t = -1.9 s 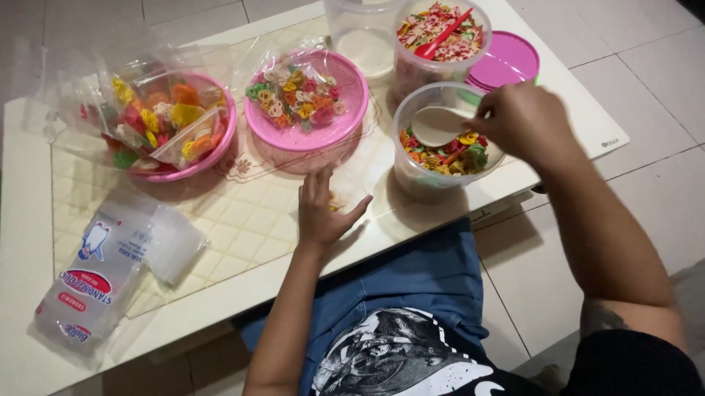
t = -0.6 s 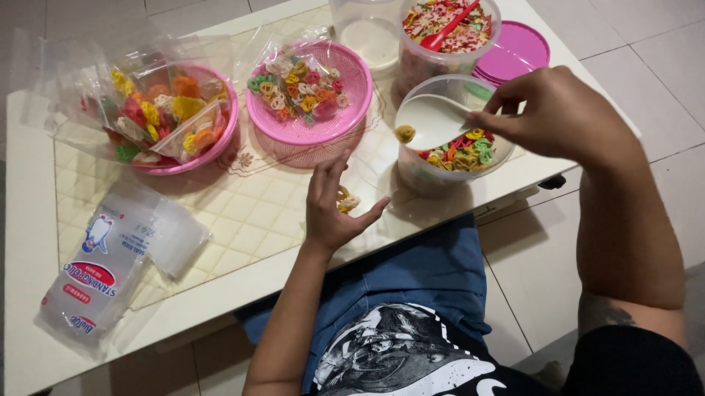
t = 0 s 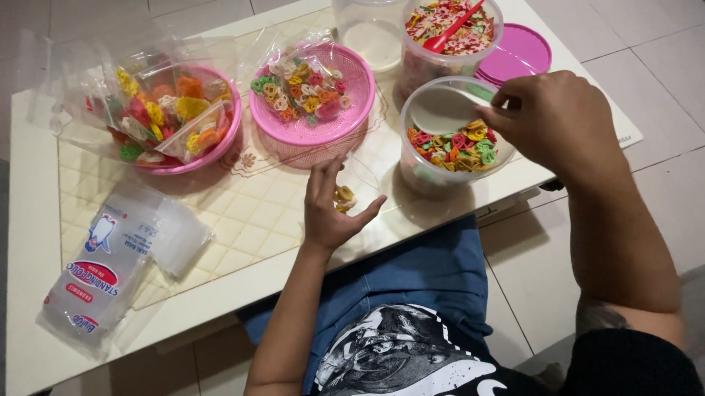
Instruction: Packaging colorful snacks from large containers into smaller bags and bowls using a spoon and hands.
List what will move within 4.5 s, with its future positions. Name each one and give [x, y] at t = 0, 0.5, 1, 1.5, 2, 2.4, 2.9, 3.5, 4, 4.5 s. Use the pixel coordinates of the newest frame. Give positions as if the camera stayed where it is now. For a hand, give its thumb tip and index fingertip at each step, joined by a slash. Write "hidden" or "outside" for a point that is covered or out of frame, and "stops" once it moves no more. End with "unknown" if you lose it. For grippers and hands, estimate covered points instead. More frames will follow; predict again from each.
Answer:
white plastic spoon: [460, 109] [452, 130] [452, 118] [446, 111] [456, 136] stops
small clear plastic snack bag: [347, 196] [346, 197] [348, 198] [342, 196] [306, 195] [299, 196] [300, 194] [298, 205] stops
left hand: [381, 196]/[345, 154] [381, 197]/[343, 155] [382, 199]/[345, 156] [377, 197]/[335, 154] [303, 191]/[296, 168] [299, 185]/[280, 176] [297, 182]/[288, 172] [289, 185]/[292, 173] [267, 183]/[274, 179] [269, 180]/[276, 171]
right hand: [485, 111]/[508, 103] [478, 131]/[488, 130] [479, 123]/[501, 116] [473, 120]/[492, 114] [477, 120]/[489, 105] [315, 207]/[312, 196] [307, 204]/[312, 186] [308, 216]/[311, 198] [309, 221]/[309, 203] [309, 223]/[307, 203]

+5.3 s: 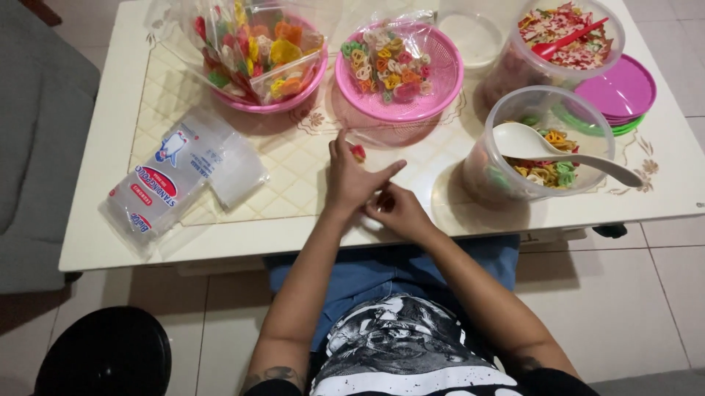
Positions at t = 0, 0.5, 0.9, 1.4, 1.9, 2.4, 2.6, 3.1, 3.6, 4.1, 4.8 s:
white plastic spoon: [551, 153] [552, 148] [566, 133] [537, 145] [557, 144] [541, 145] [540, 147] [534, 150] [546, 136] [529, 142] [572, 118]
small clear plastic snack bag: [362, 165] [396, 177] [406, 182] [407, 182] [407, 184] [406, 185] [406, 185] [407, 185] [407, 185] [415, 183] [409, 186]
left hand: [403, 168]/[346, 129] [423, 193]/[406, 138] [427, 203]/[421, 147] [428, 204]/[423, 148] [430, 207]/[421, 150] [431, 207]/[422, 150] [430, 207]/[422, 150] [433, 206]/[425, 149] [429, 205]/[424, 150] [447, 205]/[434, 141] [440, 204]/[428, 140]
right hand: [366, 213]/[374, 196] [556, 149]/[559, 139] [598, 142]/[601, 138] [559, 153]/[571, 148] [595, 152]/[599, 149] [573, 155]/[578, 153] [581, 156]/[583, 156] [568, 157]/[572, 159] [572, 142]/[587, 145] [565, 154]/[579, 157] [602, 137]/[627, 127]

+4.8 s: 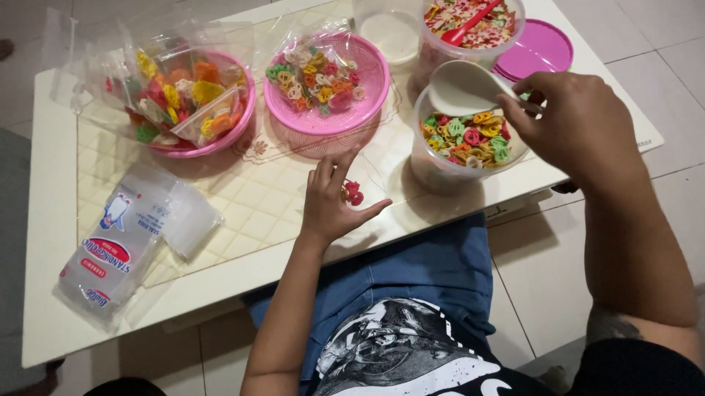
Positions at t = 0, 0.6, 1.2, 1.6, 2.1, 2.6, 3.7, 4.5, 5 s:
white plastic spoon: [485, 92] [473, 121] [472, 118] [479, 115] [430, 139] [470, 130] [472, 128] [434, 149] [473, 132]
small clear plastic snack bag: [354, 192] [360, 193] [360, 194] [360, 196] [364, 199] [360, 196] [359, 196] [368, 195] [358, 196]
left hand: [389, 202]/[358, 145] [392, 208]/[364, 151] [392, 208]/[364, 151] [392, 207]/[367, 151] [393, 208]/[371, 155] [393, 207]/[367, 156] [392, 205]/[366, 156] [407, 205]/[374, 147] [393, 204]/[359, 150]
right hand: [508, 106]/[527, 92] [493, 123]/[495, 120] [500, 123]/[503, 122] [504, 120]/[519, 115] [451, 148]/[463, 145] [494, 131]/[496, 129] [503, 131]/[506, 130] [457, 152]/[458, 149] [495, 139]/[495, 134]

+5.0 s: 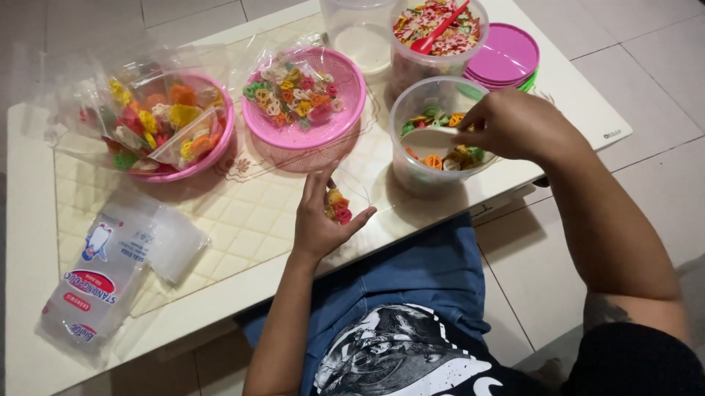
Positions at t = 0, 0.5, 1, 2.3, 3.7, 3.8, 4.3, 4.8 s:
white plastic spoon: [446, 135] [441, 123] [402, 153] [448, 115] [430, 131] stops
small clear plastic snack bag: [340, 206] [340, 206] [341, 205] [344, 206] [283, 207] [285, 207] [278, 206] [279, 207]
left hand: [375, 211]/[338, 161] [376, 211]/[339, 162] [378, 211]/[339, 157] [379, 213]/[340, 161] [289, 195]/[275, 182] [286, 194]/[273, 180] [281, 201]/[276, 183] [281, 198]/[279, 183]
right hand: [467, 141]/[467, 136] [467, 126]/[472, 125] [425, 152]/[428, 147] [470, 122]/[485, 115] [300, 228]/[306, 189] [288, 220]/[284, 192] [283, 219]/[284, 204] [280, 233]/[277, 214]

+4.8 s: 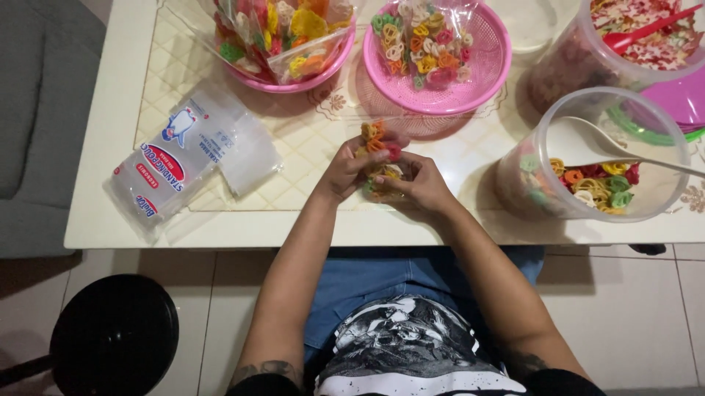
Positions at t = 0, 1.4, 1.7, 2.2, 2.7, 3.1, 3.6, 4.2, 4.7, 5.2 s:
small clear plastic snack bag: [380, 161] [384, 169] [385, 170] [381, 175] [387, 184] [394, 191] stops
left hand: [387, 152]/[390, 135] [392, 148]/[396, 137] [384, 141]/[391, 132] [380, 144]/[385, 142] [388, 142]/[387, 147] [396, 151]/[395, 154] stops
right hand: [372, 189]/[375, 168] [375, 183]/[380, 166] [372, 182]/[381, 171] [391, 155]/[393, 148] [404, 146]/[406, 147] [400, 149]/[403, 149] stops

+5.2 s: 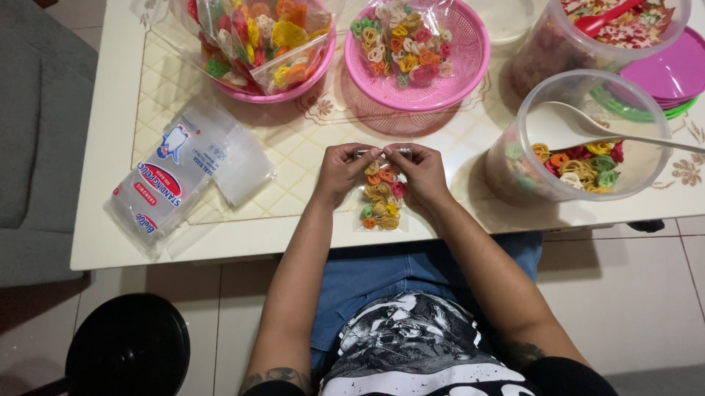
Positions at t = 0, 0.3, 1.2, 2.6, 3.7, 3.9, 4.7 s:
small clear plastic snack bag: [382, 190] [382, 190] [383, 194] [379, 187] [418, 16] [392, 33] [394, 53]
left hand: [382, 153]/[380, 150] [381, 153]/[380, 152] [384, 156]/[381, 155] [365, 139]/[374, 146] [309, 120]/[348, 116] [311, 120]/[347, 118] [323, 123]/[336, 122]
right hand: [381, 149]/[386, 149] [381, 150]/[386, 150] [377, 152]/[382, 153] [392, 140]/[386, 145] [407, 18]/[426, 7] [388, 46]/[387, 29] [350, 157]/[344, 140]

